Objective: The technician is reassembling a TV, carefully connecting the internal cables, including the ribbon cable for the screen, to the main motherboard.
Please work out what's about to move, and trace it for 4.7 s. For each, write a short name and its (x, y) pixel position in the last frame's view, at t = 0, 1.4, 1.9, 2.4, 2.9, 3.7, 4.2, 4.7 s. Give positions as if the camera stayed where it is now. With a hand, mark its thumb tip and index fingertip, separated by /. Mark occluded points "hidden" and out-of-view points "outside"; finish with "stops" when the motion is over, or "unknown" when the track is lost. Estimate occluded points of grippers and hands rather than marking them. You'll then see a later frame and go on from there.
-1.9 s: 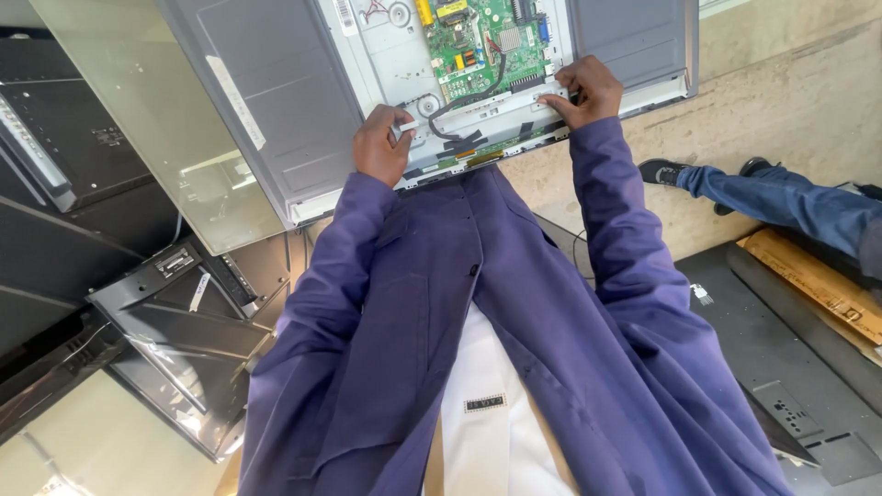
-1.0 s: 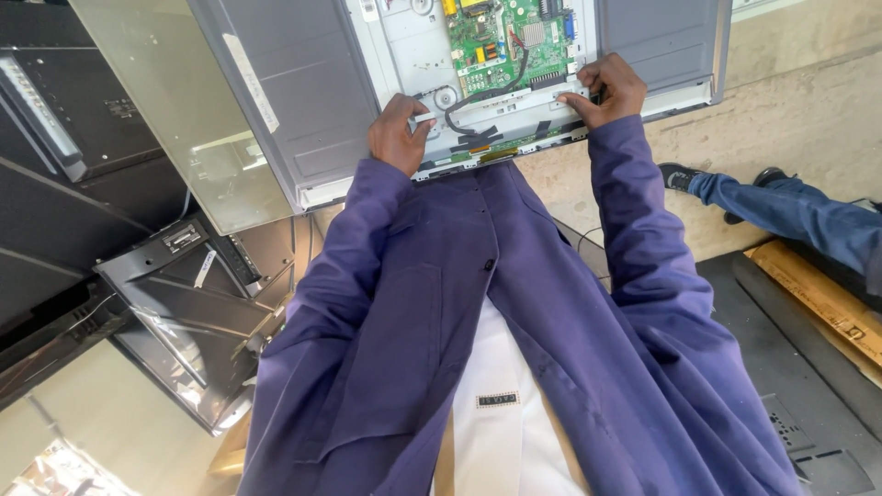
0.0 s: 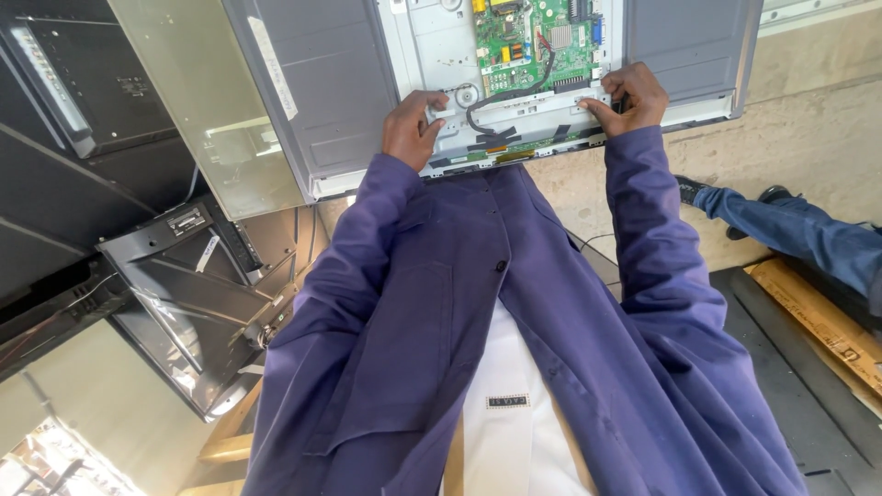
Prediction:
long silver metal bracket: (521, 105) (524, 111) (525, 112) (522, 111) (503, 111) (499, 122) stops
left hand: (442, 122)/(445, 104) (446, 121)/(441, 119) (446, 122)/(444, 119) (447, 123)/(446, 116) (550, 114)/(570, 89) (537, 114)/(565, 97) (539, 108)/(566, 95) (545, 110)/(566, 93)
right hand: (573, 98)/(602, 86) (573, 119)/(606, 98) (575, 112)/(609, 98) (575, 110)/(606, 97) (569, 107)/(603, 90) (563, 114)/(593, 94) stops

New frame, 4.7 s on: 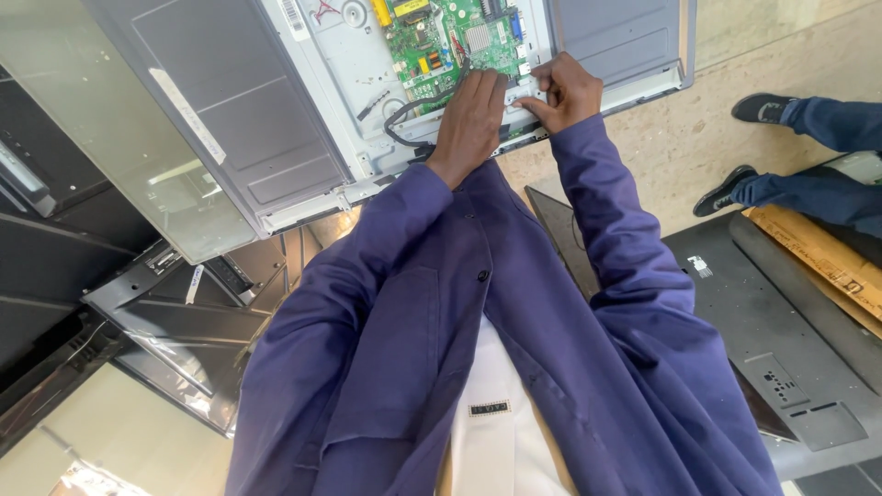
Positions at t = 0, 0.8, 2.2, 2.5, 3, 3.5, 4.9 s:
long silver metal bracket: (441, 121) (437, 126) (436, 129) (434, 127) (436, 128) (458, 112) (433, 122)
left hand: (485, 102)/(503, 82) (502, 106)/(502, 90) (486, 104)/(502, 89) (499, 107)/(500, 84) (501, 104)/(502, 82) (483, 148)/(489, 126) (494, 101)/(511, 89)
right hand: (509, 104)/(537, 84) (514, 93)/(522, 84) (509, 108)/(515, 81) (511, 111)/(517, 76) (513, 106)/(519, 78) (513, 103)/(524, 72) (531, 76)/(532, 65)

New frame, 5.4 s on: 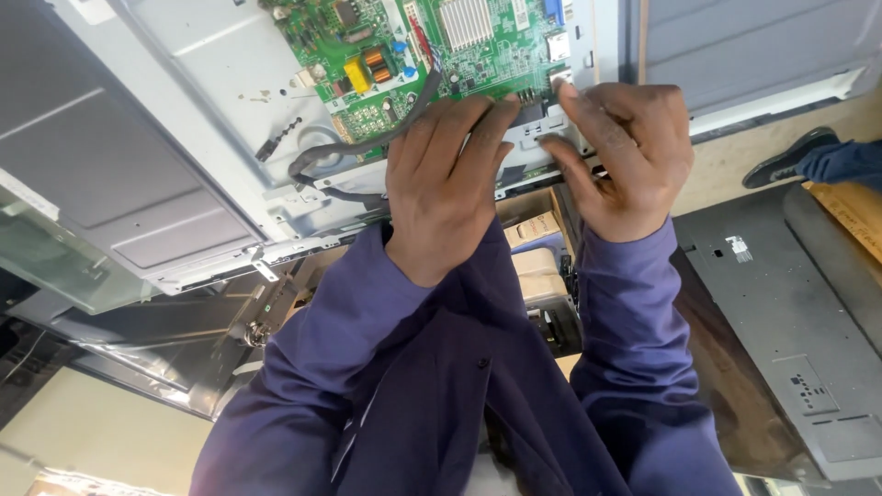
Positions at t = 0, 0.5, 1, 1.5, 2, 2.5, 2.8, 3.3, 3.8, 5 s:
long silver metal bracket: (386, 168) (381, 190) (381, 198) (384, 191) (533, 158) (527, 165) (527, 167) (508, 173) (395, 211) (486, 164)
left hand: (507, 136)/(510, 105) (514, 147)/(515, 113) (515, 142)/(517, 115) (532, 152)/(523, 116) (565, 146)/(548, 114) (575, 144)/(553, 125) (580, 151)/(556, 128) (587, 175)/(552, 127) (579, 159)/(561, 130) (336, 208)/(327, 210)
right hand: (543, 131)/(569, 83) (550, 133)/(572, 97) (551, 128)/(569, 99) (576, 110)/(577, 93) (611, 111)/(591, 99) (600, 104)/(587, 105) (613, 99)/(597, 103) (616, 107)/(601, 110) (594, 130)/(594, 110) (628, 171)/(637, 145)

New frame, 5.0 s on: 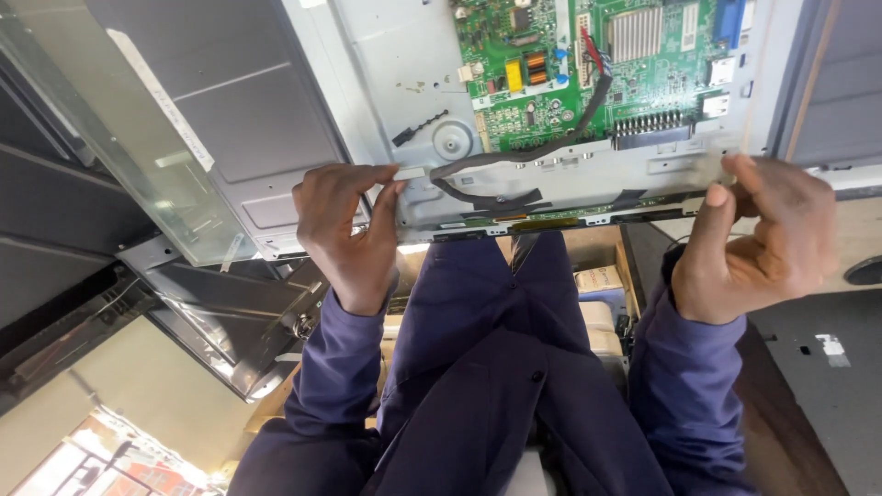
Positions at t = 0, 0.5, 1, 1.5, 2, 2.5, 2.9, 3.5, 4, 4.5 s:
left hand: (403, 174)/(394, 174) (420, 186)/(409, 163) (487, 217)/(469, 223) (471, 191)/(443, 218) (474, 214)/(480, 193) (476, 223)/(486, 190) (479, 222)/(496, 190) (409, 173)/(413, 146) (412, 173)/(425, 150) (451, 165)/(446, 145)
right hand: (719, 185)/(734, 162) (577, 223)/(573, 214) (523, 199)/(534, 229) (540, 184)/(550, 226) (528, 202)/(514, 186) (524, 210)/(504, 191) (520, 214)/(501, 191) (535, 209)/(507, 184) (509, 216)/(483, 191) (482, 182)/(477, 169)

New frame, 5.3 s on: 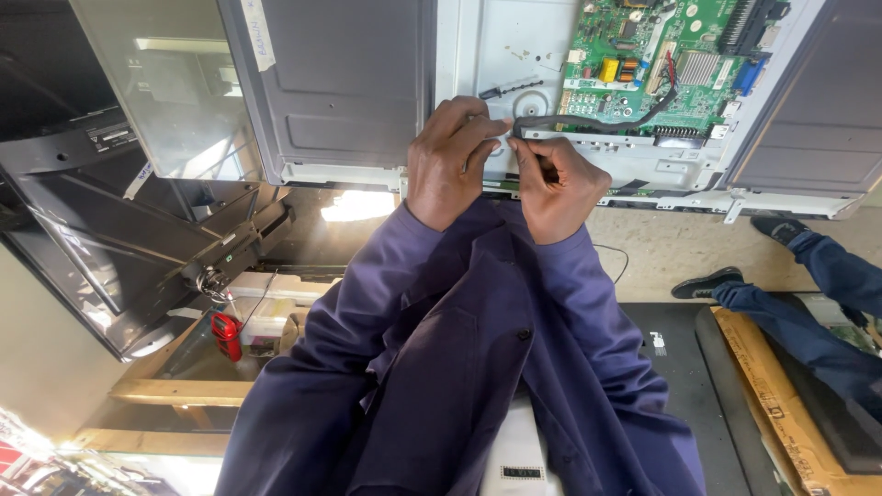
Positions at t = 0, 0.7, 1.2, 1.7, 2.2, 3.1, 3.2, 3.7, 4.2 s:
long silver metal bracket: (609, 146) (606, 141) (613, 143) (626, 134) (616, 136) (616, 136) (616, 136) (592, 140) (590, 132)
left hand: (499, 130)/(507, 124) (497, 125)/(506, 138) (491, 140)/(498, 101) (462, 143)/(478, 125) (506, 181)/(524, 149) (475, 125)/(477, 97) (483, 123)/(482, 109) (467, 114)/(469, 111) (460, 97)/(454, 104)
right hand: (519, 133)/(524, 140) (518, 134)/(521, 144) (512, 147)/(529, 147) (574, 188)/(571, 183) (539, 197)/(559, 157) (542, 185)/(569, 148) (560, 186)/(583, 149) (673, 162)/(694, 150) (694, 141)/(699, 118)

